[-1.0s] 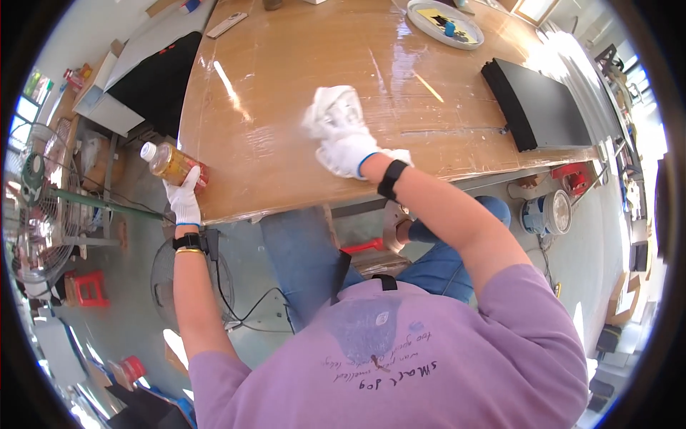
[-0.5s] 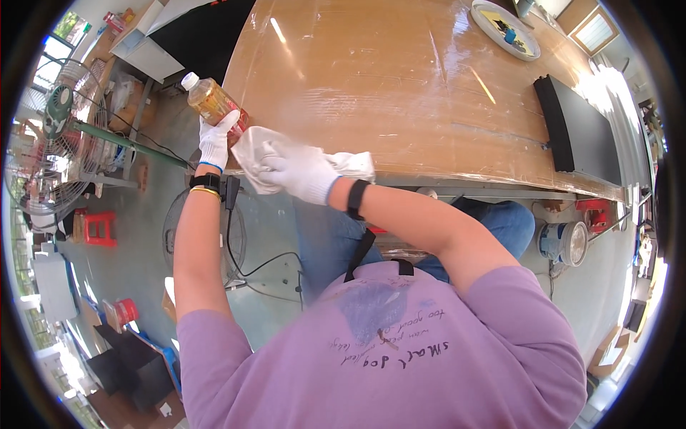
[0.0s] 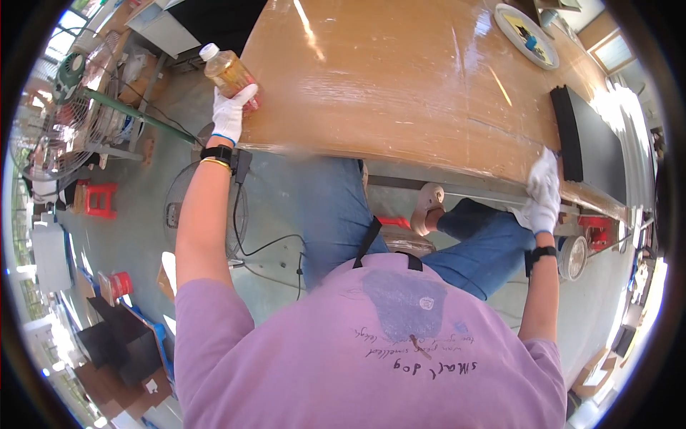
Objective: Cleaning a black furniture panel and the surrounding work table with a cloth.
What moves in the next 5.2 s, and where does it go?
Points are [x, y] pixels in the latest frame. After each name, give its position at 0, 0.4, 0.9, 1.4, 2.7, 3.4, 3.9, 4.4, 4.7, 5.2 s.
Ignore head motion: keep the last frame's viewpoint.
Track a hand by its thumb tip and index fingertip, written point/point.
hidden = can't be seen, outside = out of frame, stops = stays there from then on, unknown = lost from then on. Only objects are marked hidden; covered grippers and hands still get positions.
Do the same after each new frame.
plastic tea bottle with red label and white cap: [232, 77] [234, 75] [240, 77] [243, 77] [346, 9] outside stops
white cleaning cloth: [539, 182] [541, 188] [527, 143] [527, 147] [528, 142] [525, 140] [527, 98] [391, 34] [287, 39] [259, 118]
left hand: [254, 87]/[236, 75] [263, 89]/[242, 76] [264, 96]/[240, 82] [272, 92]/[242, 84] [366, 36]/[341, 24] [430, 22]/[422, 14] [274, 85]/[259, 66] [223, 113]/[229, 113] [222, 113]/[229, 113] [214, 110]/[212, 108]
right hand: [535, 196]/[541, 175] [550, 196]/[561, 163] [521, 149]/[530, 132] [522, 148]/[532, 132] [516, 153]/[528, 142] [517, 151]/[527, 146] [514, 93]/[527, 89] [377, 42]/[383, 30] [278, 57]/[280, 43] [255, 147]/[244, 129]

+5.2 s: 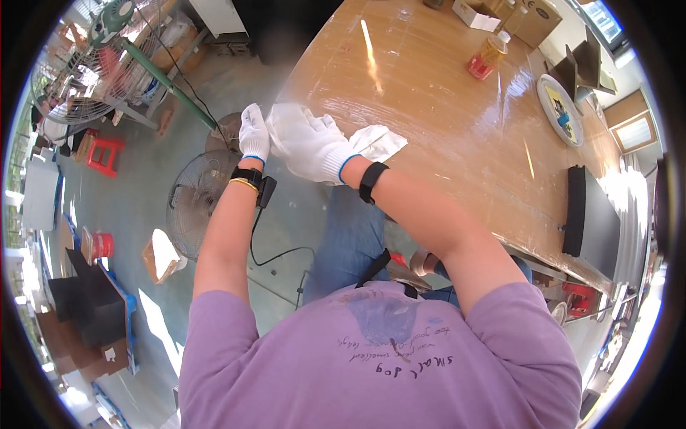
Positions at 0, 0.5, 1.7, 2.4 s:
white cleaning cloth: [305, 134] [504, 213] [548, 197] [548, 197]
left hand: [255, 109]/[251, 105] [255, 107]/[252, 108] [384, 154]/[393, 165] [441, 186]/[457, 191]
right hand: [291, 160]/[283, 138] [483, 238]/[499, 215] [451, 202]/[449, 186] [462, 182]/[454, 189]

